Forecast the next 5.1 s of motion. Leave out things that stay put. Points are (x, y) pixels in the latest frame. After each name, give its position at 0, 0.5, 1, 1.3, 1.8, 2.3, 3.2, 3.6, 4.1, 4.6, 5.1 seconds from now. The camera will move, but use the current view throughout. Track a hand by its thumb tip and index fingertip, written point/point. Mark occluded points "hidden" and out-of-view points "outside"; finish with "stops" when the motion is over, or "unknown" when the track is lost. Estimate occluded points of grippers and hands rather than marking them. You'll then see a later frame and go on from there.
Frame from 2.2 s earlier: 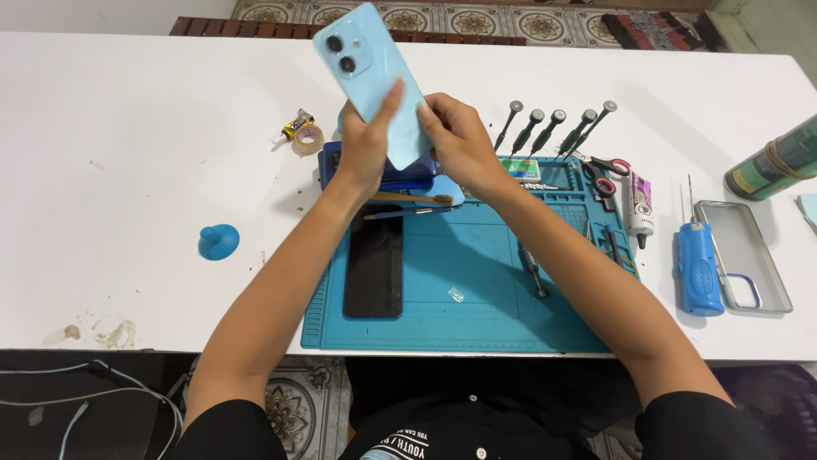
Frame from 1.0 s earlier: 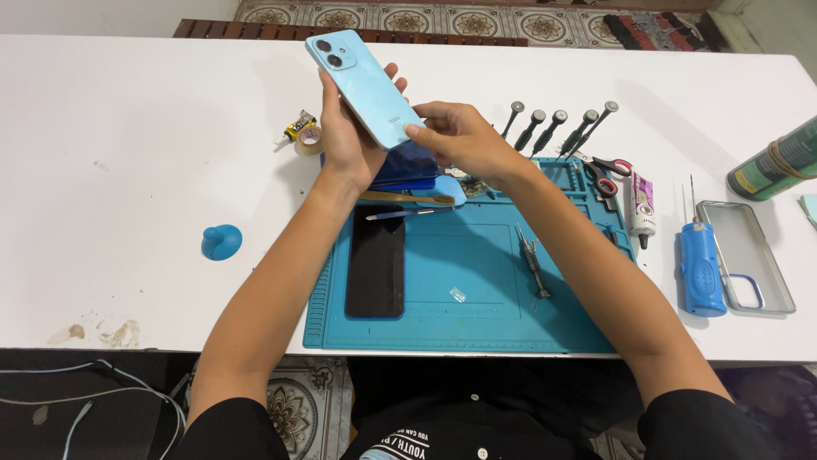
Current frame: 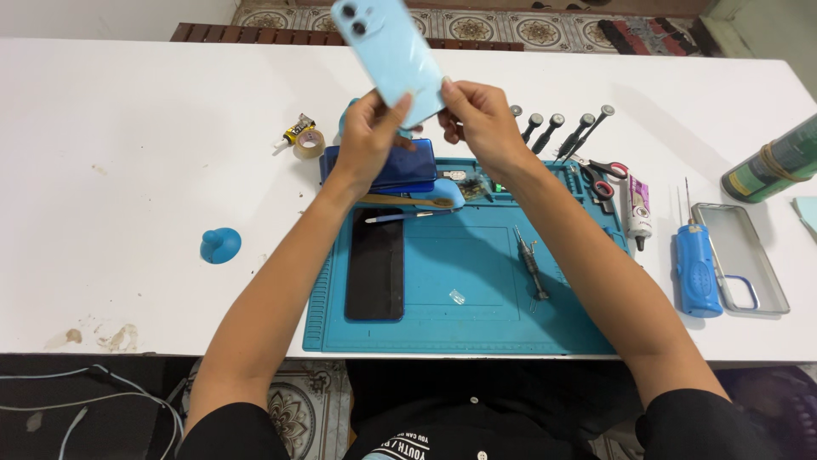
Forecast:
light blue smartphone: (393, 54) (407, 37) (342, 97) (317, 77) (331, 73) (334, 76) (354, 84) (354, 83) (344, 60) (347, 23) (363, 24)
left hand: (407, 97)/(418, 97) (417, 103)/(425, 92) (310, 70)/(361, 62) (293, 45)/(332, 45) (317, 36)/(354, 40) (328, 46)/(358, 49) (337, 56)/(379, 63) (331, 56)/(380, 61) (306, 22)/(369, 30) outside (354, 4)/outside
right hand: (446, 83)/(432, 113) (451, 76)/(437, 99) (443, 84)/(422, 126) (414, 99)/(414, 106) (384, 113)/(396, 124) (392, 106)/(399, 114) (410, 125)/(401, 128) (405, 121)/(402, 131) (397, 120)/(394, 125) (394, 125)/(393, 130) (423, 84)/(429, 88)

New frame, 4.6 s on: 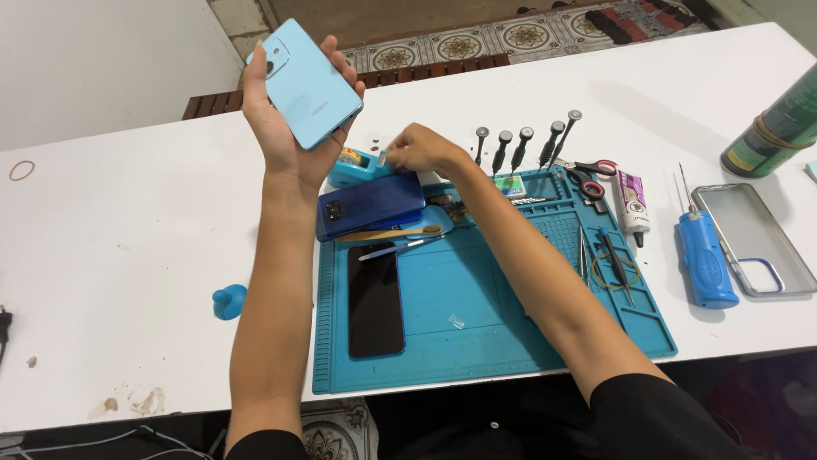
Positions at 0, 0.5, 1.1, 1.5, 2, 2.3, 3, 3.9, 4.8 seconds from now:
light blue smartphone: (306, 84) (313, 87) (387, 162) (403, 146) (393, 160) (396, 174) (411, 159) (454, 168) (414, 163)
left hand: (256, 53)/(332, 40) (298, 73)/(361, 48) (399, 189)/(433, 169) (413, 137)/(413, 108) (415, 120)/(390, 103) (360, 124)/(388, 105) (335, 80)/(405, 34) (452, 202)/(462, 106) (409, 119)/(409, 69)
right hand: (380, 159)/(382, 164) (396, 119)/(404, 121) (440, 135)/(452, 120) (431, 50)/(455, 41) (430, 90)/(438, 72) (410, 84)/(422, 74) (409, 27)/(428, 38) (526, 37)/(531, 34) (435, 91)/(450, 84)

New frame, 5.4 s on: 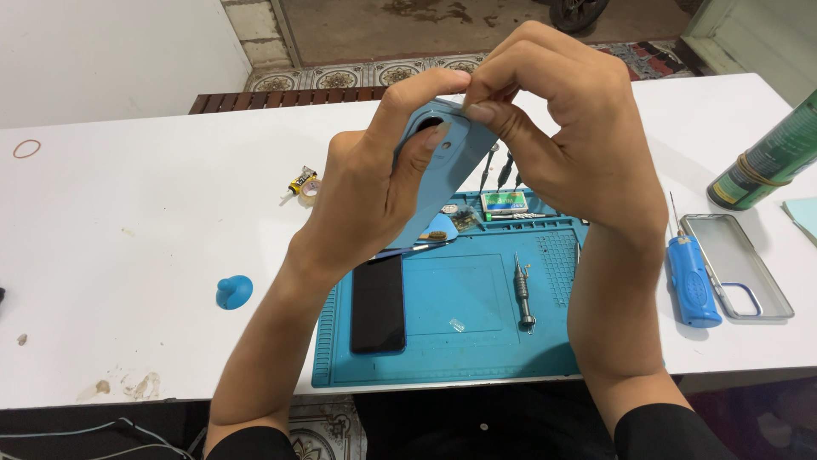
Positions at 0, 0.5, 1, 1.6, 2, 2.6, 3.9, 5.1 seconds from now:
left hand: (442, 127)/(444, 86) (443, 129)/(441, 88) (446, 131)/(441, 93) (442, 130)/(435, 87) (441, 131)/(431, 90) (426, 121)/(422, 83) (423, 124)/(416, 94) (413, 126)/(405, 62)
right hand: (468, 106)/(485, 103) (461, 111)/(474, 108) (465, 108)/(479, 102) (467, 108)/(481, 102) (462, 107)/(480, 99) (462, 107)/(477, 89) (471, 106)/(485, 107) (455, 105)/(466, 67)

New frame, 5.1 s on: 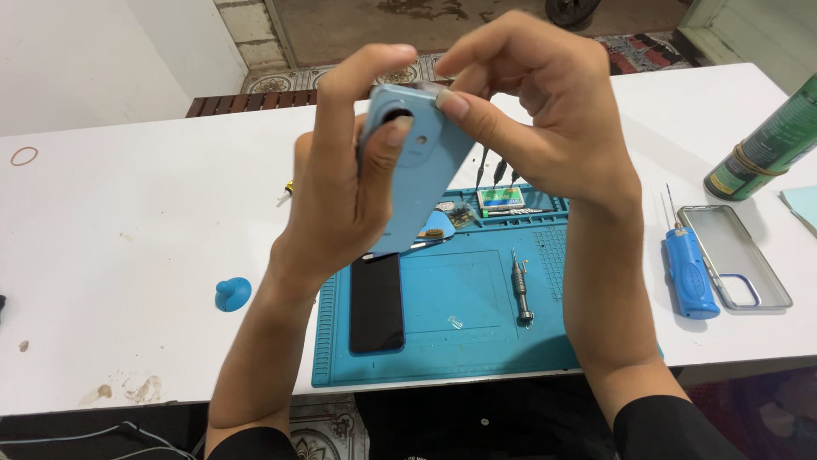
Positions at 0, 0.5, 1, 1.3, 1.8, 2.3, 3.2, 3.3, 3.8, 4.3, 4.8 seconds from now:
light blue smartphone: (416, 166) (404, 174) (407, 164) (405, 163) (294, 96) (277, 80) (281, 77) (307, 84) (346, 124) (353, 126) (297, 82)
small piece of clear tape: (429, 88) (413, 87) hidden hidden hidden hidden hidden hidden hidden hidden hidden
left hand: (401, 125)/(391, 61) (389, 128)/(397, 100) (389, 109)/(399, 89) (378, 89)/(402, 90) (202, 58)/(235, 35) (320, 125)/(304, 25) (281, 136)/(309, 49) (309, 135)/(336, 54) (348, 158)/(367, 120) (357, 160)/(373, 125) (307, 128)/(325, 55)
right hand: (444, 103)/(454, 64) (433, 107)/(436, 87) (431, 101)/(438, 87) (444, 64)/(430, 80) (370, 155)/(395, 165) (375, 103)/(375, 136) (376, 163)/(384, 161) (375, 163)/(385, 161) (384, 150)/(389, 164) (397, 172)/(403, 175) (382, 106)/(380, 107)

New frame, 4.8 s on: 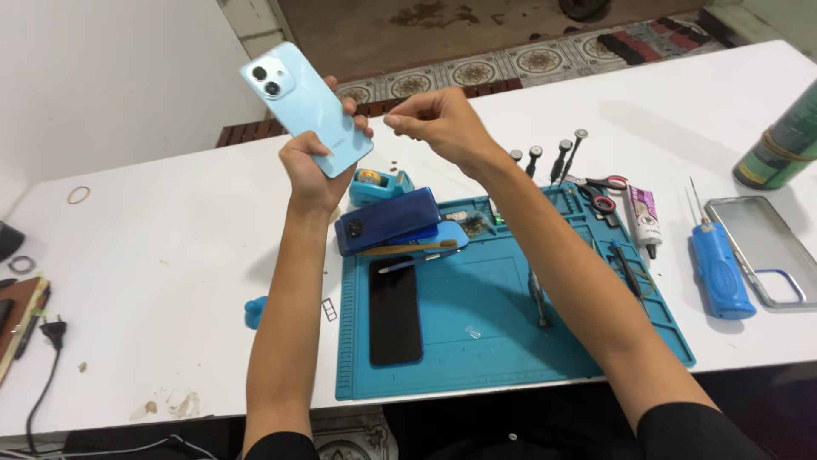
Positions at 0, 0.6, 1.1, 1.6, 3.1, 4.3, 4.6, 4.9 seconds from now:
light blue smartphone: (308, 109) (229, 91) (178, 168) (168, 207) (179, 240) (224, 166) (242, 142) (247, 144)
small piece of clear tape: (380, 119) (349, 126) (319, 140) (322, 157) hidden hidden hidden hidden
left hand: (320, 152)/(332, 81) (278, 169)/(249, 31) (271, 186)/(152, 93) (279, 195)/(128, 129) (294, 205)/(133, 148) (280, 209)/(268, 98) (273, 199)/(283, 109) (273, 203)/(254, 106)
right hand: (389, 123)/(388, 124) (367, 141)/(356, 133) (340, 161)/(327, 133) (340, 160)/(323, 154) (338, 167)/(321, 162) (361, 180)/(330, 143) (370, 146)/(329, 147) (354, 151)/(340, 162)

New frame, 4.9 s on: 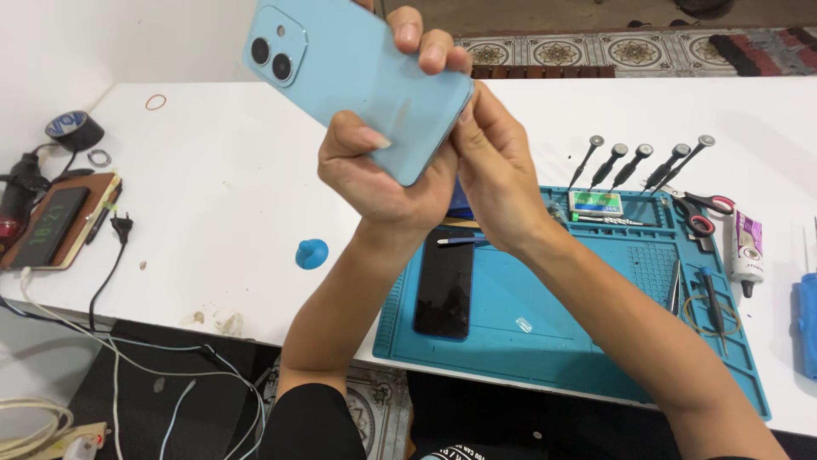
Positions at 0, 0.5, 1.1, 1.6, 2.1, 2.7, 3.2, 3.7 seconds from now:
light blue smartphone: (361, 79) (379, 79) (411, 78) (405, 83) (373, 28) (396, 35) (432, 28) (471, 47)
left hand: (377, 150)/(382, 38) (376, 147)/(393, 17) (396, 137)/(427, 18) (402, 146)/(427, 15) (362, 26)/outside (322, 36)/(421, 4) (393, 27)/outside (447, 46)/(431, 35)
right hand: (470, 110)/(446, 120) (438, 164)/(425, 92) (461, 137)/(461, 132) (446, 159)/(443, 116) (470, 99)/(484, 109) (473, 84)/(500, 52) (528, 62)/(518, 34) (536, 63)/(528, 50)

